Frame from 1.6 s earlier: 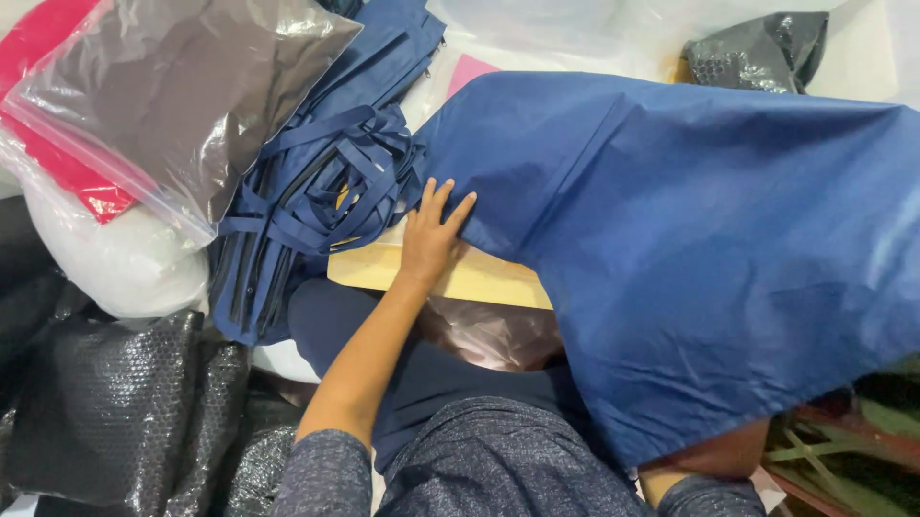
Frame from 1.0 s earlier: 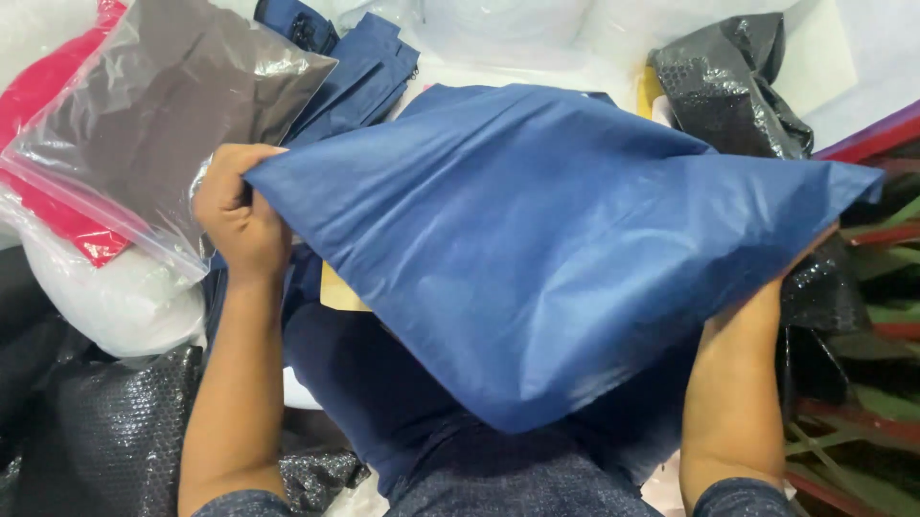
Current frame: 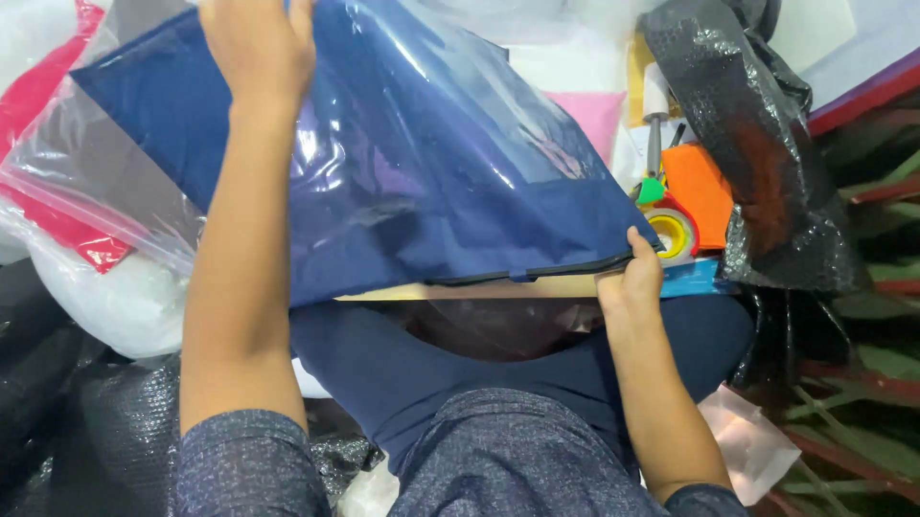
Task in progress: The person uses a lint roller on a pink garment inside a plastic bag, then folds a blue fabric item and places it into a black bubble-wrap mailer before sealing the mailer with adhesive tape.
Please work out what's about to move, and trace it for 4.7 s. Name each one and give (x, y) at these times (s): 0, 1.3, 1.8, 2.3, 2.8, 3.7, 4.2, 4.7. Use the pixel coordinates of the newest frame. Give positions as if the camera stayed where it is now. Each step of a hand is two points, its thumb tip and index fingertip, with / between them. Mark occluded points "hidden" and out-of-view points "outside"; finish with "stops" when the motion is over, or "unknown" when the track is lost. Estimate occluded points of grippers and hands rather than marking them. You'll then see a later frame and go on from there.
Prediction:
blue fabric bag with clear window: (402, 165) (253, 284) (356, 276) (256, 287) (187, 280) (206, 283) (212, 280) (235, 281)
right hand: (636, 228)/(633, 222) (359, 307)/(369, 246) (415, 260)/(424, 219) (335, 282)/(342, 243) (244, 277)/(265, 251) (249, 197)/(255, 200) (255, 188)/(247, 200) (297, 294)/(295, 296)

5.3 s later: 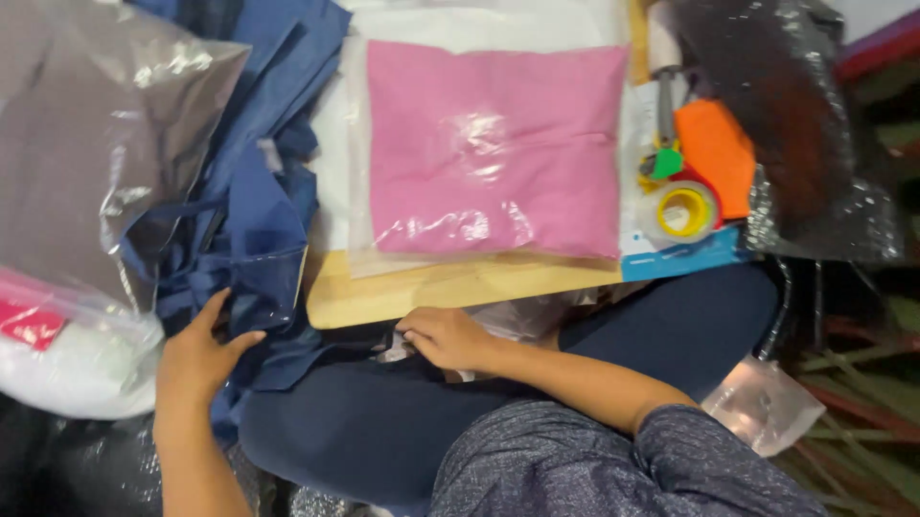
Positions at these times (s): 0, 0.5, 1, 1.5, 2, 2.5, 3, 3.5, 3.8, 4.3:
blue fabric bag with clear window: (266, 266) (328, 245) stops
black bubble-wrap sheet: (791, 129) (825, 123) outside (916, 155) (885, 178) (845, 209) (547, 177) (443, 169) (435, 177) (422, 190)
left hand: (258, 335)/(224, 292) (351, 248)/(346, 214) (342, 217)/(348, 208) (490, 215)/(498, 186) (695, 162)/(680, 82) (776, 9)/outside (150, 103)/(196, 84) (207, 226)/(222, 206) (196, 238)/(211, 225) (201, 256)/(185, 242)
right hand: (417, 329)/(407, 321) (820, 150)/(876, 117) outside unknown

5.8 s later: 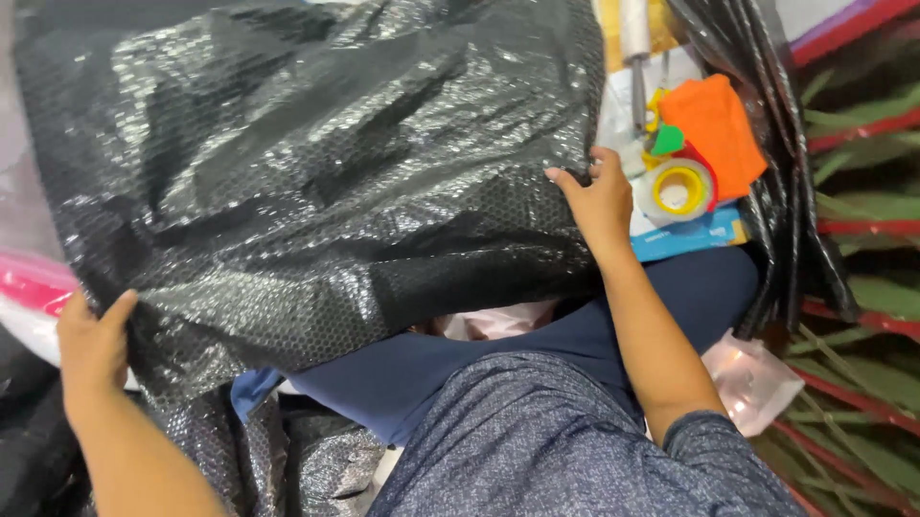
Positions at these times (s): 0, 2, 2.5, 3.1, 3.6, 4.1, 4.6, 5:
black bubble-wrap sheet: (331, 172) (405, 208) (437, 169) (433, 171) (478, 169) (491, 170) (482, 156) (480, 158)
pink garment in clear zip bag: hidden hidden (444, 161) (469, 170) (469, 170) (473, 166) (464, 163) (480, 178)
left hand: (121, 300)/(114, 289) (245, 236)/(229, 230) (260, 229)/(244, 220) (258, 248)/(242, 215) (289, 252)/(266, 232) (260, 197)/(256, 202) (247, 124)/(231, 130) (230, 140)/(205, 98)

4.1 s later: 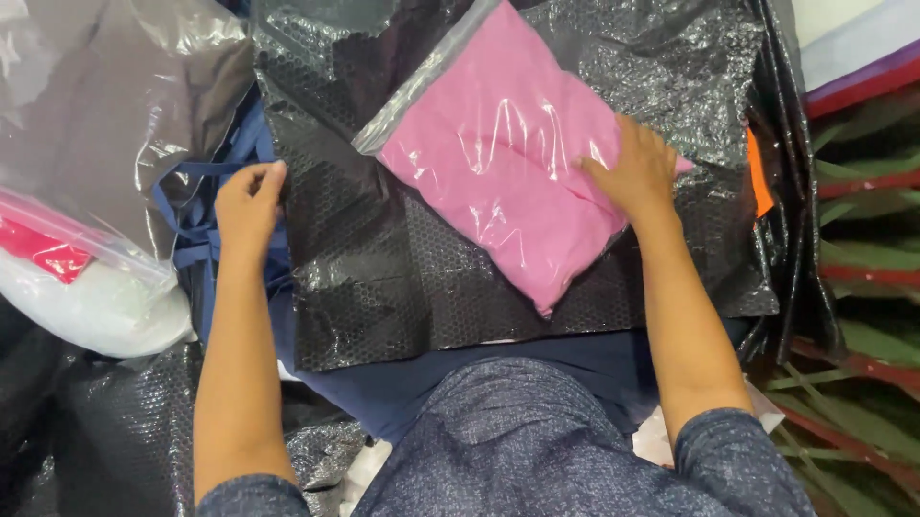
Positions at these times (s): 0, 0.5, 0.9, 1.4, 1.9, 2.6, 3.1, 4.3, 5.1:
black bubble-wrap sheet: (510, 172) (505, 157) (503, 159) (484, 160) (479, 155) (478, 165) (469, 170) (468, 170) (486, 171)
pink garment in clear zip bag: (510, 158) (496, 158) (519, 169) (508, 176) (480, 163) (492, 185) stops
left hand: (283, 168)/(277, 174) (283, 94)/(265, 98) (263, 108)/(246, 64) (253, 117)/(235, 94) (260, 139)/(225, 99) (273, 177)/(241, 144) (287, 213)/(259, 188) (273, 258)/(261, 237) (251, 260)/(242, 244)
right hand: (583, 162)/(619, 119) (572, 167)/(612, 121) (596, 186)/(611, 135) (592, 185)/(602, 190) (535, 180)/(560, 119) (589, 186)/(615, 162) (718, 216)/(728, 220) (687, 243)/(705, 210) (706, 208)/(716, 203)

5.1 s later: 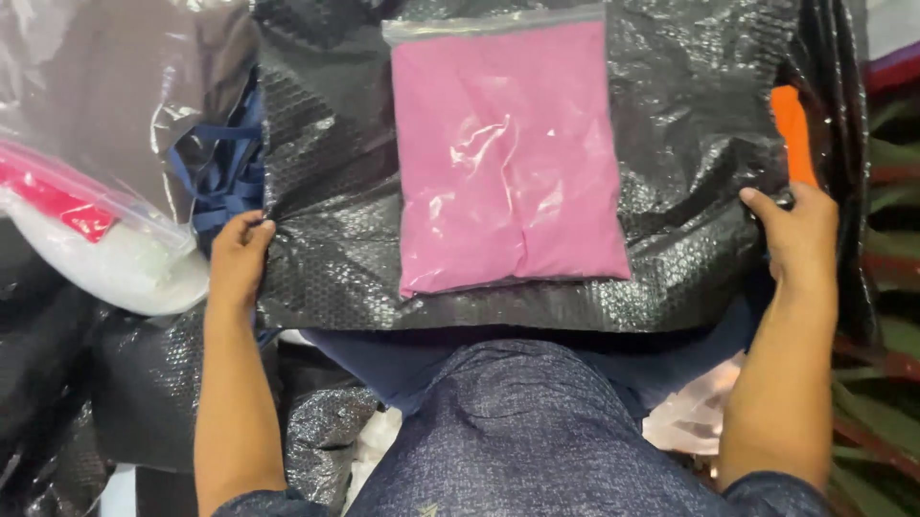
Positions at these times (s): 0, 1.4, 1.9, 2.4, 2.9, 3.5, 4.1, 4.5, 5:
black bubble-wrap sheet: (517, 151) (551, 154) (558, 180) (518, 170) (537, 175) (535, 169) (514, 178) (513, 174) (492, 166)
pink garment in clear zip bag: (506, 155) (506, 155) (506, 155) (506, 155) (506, 155) (506, 155) (473, 134) (468, 136) (437, 95)
left hand: (276, 233)/(267, 216) (306, 97)/(290, 96) (322, 128)/(302, 116) (305, 251)/(293, 232) (295, 262)/(290, 247) (356, 278)/(359, 238) (462, 274)/(453, 215) (464, 279)/(455, 221) (482, 272)/(470, 216)
right hand: (749, 200)/(761, 195) (803, 194)/(804, 188) (817, 227)/(805, 229) (769, 287)/(769, 268) (798, 270)/(781, 254) (717, 245)/(730, 231) (507, 271)/(507, 221) (502, 239)/(502, 216) (483, 217)/(477, 180)

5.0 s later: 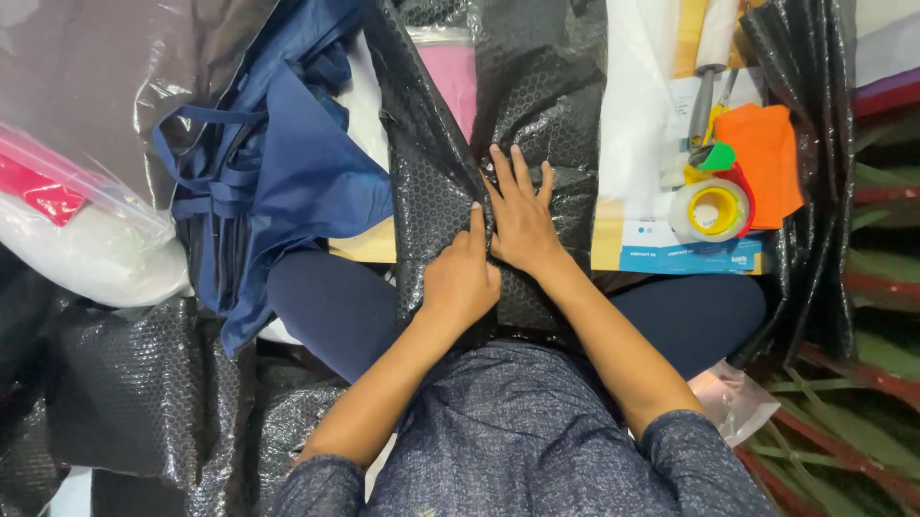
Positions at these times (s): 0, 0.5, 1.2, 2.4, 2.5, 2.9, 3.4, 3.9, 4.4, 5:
black bubble-wrap sheet: (496, 158) (493, 159) (492, 160) (492, 141) (490, 141) (488, 141) (473, 137) (472, 137) (471, 132) (483, 142)
left hand: (482, 264)/(472, 207) (490, 243)/(474, 211) (473, 132)/(453, 78) (470, 109)/(477, 44) (477, 112)/(488, 53) (492, 118)/(489, 71) (459, 223)/(440, 163) (476, 232)/(470, 193) (446, 230)/(453, 183) (435, 254)/(456, 205)
right hand: (483, 209)/(479, 171) (487, 208)/(479, 192) (484, 191)/(478, 153) (480, 141)/(472, 107) (474, 139)/(467, 104) (503, 68)/(492, 75) (501, 27)/(499, 46) (514, 49)/(510, 43) (459, 211)/(460, 167) (515, 34)/(544, 24)

